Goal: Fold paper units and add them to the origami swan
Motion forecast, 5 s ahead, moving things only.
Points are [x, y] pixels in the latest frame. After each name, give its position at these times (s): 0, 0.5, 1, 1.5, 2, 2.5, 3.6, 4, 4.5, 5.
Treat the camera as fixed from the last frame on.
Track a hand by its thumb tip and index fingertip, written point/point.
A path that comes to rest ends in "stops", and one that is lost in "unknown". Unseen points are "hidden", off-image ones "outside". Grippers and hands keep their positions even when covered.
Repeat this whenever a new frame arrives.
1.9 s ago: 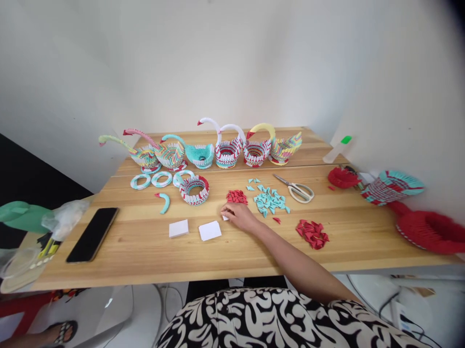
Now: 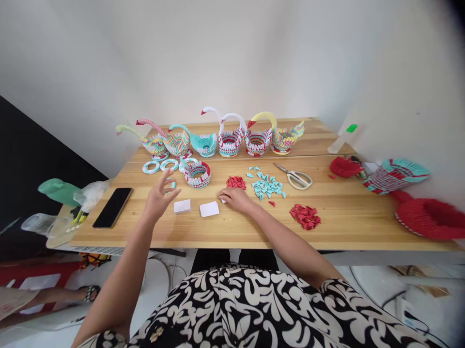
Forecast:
red, white and teal origami swan body: [197, 174] [197, 174] [198, 173] [182, 157] [185, 158] [185, 159] [147, 167] [152, 168] [154, 168] [158, 169]
teal and white paper ring: [187, 164] [187, 164] [187, 164] [187, 164] [187, 164] [187, 164] [184, 164] [206, 165] stops
right hand: [220, 196]/[219, 198] [221, 196]/[219, 198] [220, 196]/[219, 199] [221, 196]/[218, 199] [221, 196]/[218, 199] [221, 196]/[219, 199] [184, 173]/[186, 167] [204, 171]/[207, 170] [207, 171]/[210, 170] [202, 172]/[206, 171]

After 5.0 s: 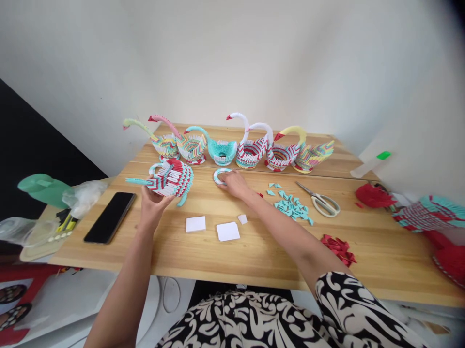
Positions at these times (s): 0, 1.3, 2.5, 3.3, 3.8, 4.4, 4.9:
red, white and teal origami swan body: [172, 179] [226, 170] stops
small white paper piece: [243, 219] [243, 219] [243, 219] [244, 216] [249, 213] [259, 196] [257, 202]
left hand: [176, 194]/[157, 177] [224, 180]/[217, 156] [211, 190]/[207, 172] [235, 247]/[240, 245] [233, 244]/[237, 243] [257, 195]/[253, 202] [261, 202]/[255, 204]
right hand: [218, 184]/[221, 183] [241, 172]/[235, 165] [249, 210]/[246, 211] [245, 220]/[246, 223] [249, 216]/[249, 206] [272, 194]/[264, 186] [264, 201]/[259, 201]

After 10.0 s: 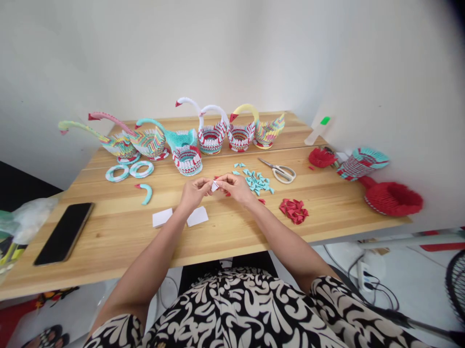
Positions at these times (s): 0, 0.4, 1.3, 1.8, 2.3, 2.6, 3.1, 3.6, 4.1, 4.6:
small white paper piece: [215, 187] [215, 185] [215, 176] [215, 178] [217, 181] stops

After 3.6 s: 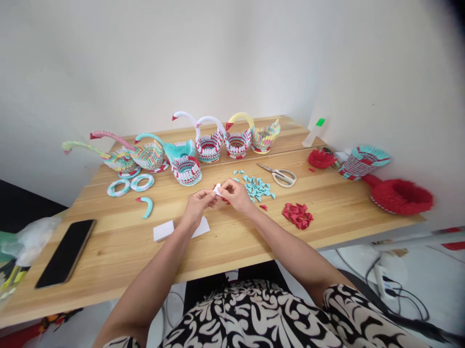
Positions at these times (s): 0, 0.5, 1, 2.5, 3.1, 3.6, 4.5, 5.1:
small white paper piece: [217, 189] [217, 189] [217, 191] [212, 190] [213, 191] [213, 191] [209, 197] [213, 196]
left hand: [218, 193]/[217, 196] [217, 193]/[215, 194] [216, 190]/[216, 197] [214, 191]/[214, 197] [214, 191]/[213, 197] [215, 191]/[214, 197] [211, 191]/[209, 200] [217, 192]/[213, 201]

